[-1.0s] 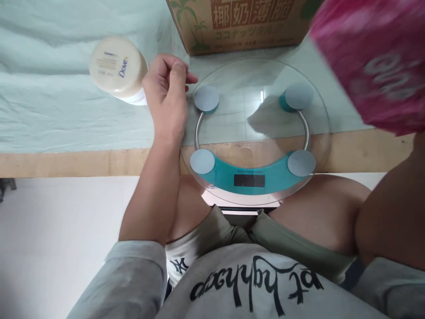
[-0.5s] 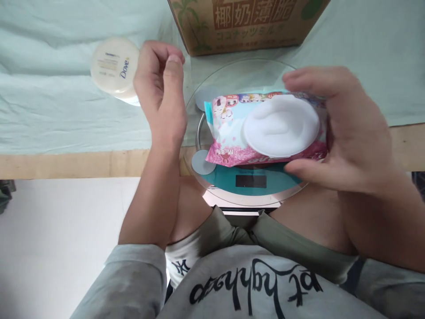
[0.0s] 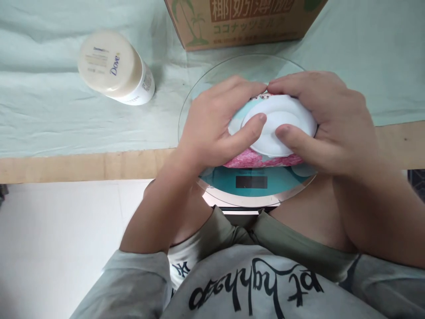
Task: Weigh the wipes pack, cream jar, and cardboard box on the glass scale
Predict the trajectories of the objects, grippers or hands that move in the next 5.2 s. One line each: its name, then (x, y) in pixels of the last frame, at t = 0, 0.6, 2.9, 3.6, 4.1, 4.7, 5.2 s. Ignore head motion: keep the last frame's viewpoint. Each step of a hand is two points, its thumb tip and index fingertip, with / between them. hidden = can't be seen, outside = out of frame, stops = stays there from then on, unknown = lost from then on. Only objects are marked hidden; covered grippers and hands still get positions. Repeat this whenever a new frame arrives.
pink and blue wipes pack: (264, 131) (406, 48) stops
Dove cream jar: (116, 68) (116, 68) hidden (260, 118) (256, 123) (256, 123) (251, 124)
left hand: (274, 123)/(270, 97) (194, 55)/(172, 89) unknown
right hand: (276, 131)/(258, 95) (323, 70)/(349, 88) (341, 64)/(347, 37) (305, 80)/(306, 67) (310, 74)/(311, 76) (310, 70)/(310, 78) (307, 73)/(308, 78)

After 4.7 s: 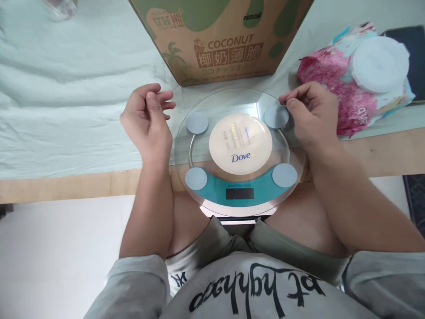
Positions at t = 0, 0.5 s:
left hand: (148, 96)/(156, 91) (238, 181)/(248, 139)

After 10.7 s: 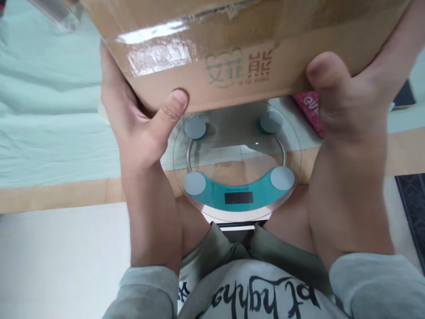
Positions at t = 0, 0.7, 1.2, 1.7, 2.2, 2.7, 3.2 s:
pink and blue wipes pack: (311, 110) (311, 110) (311, 110) (324, 85) (329, 88) (287, 118) (243, 151)
coconut-print cardboard box: (242, 49) (236, 37) (228, 61) stops
left hand: (174, 86)/(155, 42) (162, 56)/(154, 37) (166, 84)/(163, 96) (190, 96)/(184, 111) (193, 95)/(185, 113) (193, 93)/(183, 111) (213, 74)/(180, 110)

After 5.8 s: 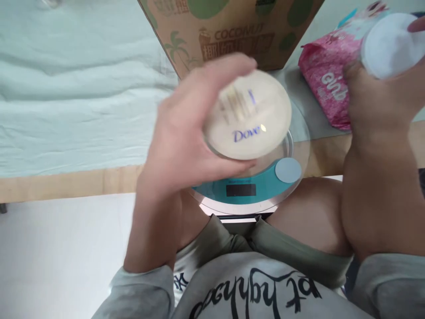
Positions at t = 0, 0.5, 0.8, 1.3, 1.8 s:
pink and blue wipes pack: (352, 62) (362, 65) stops
Dove cream jar: (247, 115) (247, 128) stops
left hand: (265, 161)/(269, 79) (247, 173)/(241, 94) (184, 84)/(156, 115) (185, 112)/(163, 126) (183, 116)/(161, 127)
right hand: (340, 67)/(388, 32) (351, 65)/(339, 76) (287, 88)/(309, 114) (286, 100)/(303, 120) (287, 106)/(300, 124)

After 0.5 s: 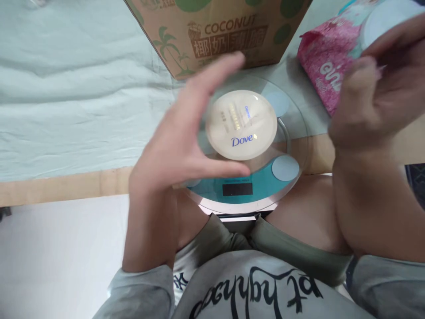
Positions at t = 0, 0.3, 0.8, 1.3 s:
left hand: (240, 174)/(231, 92) (176, 82)/(149, 115) (179, 111)/(156, 126) (177, 115)/(154, 128)
right hand: (347, 57)/(336, 70) (283, 84)/(306, 110) (282, 96)/(301, 117) (283, 103)/(297, 121)

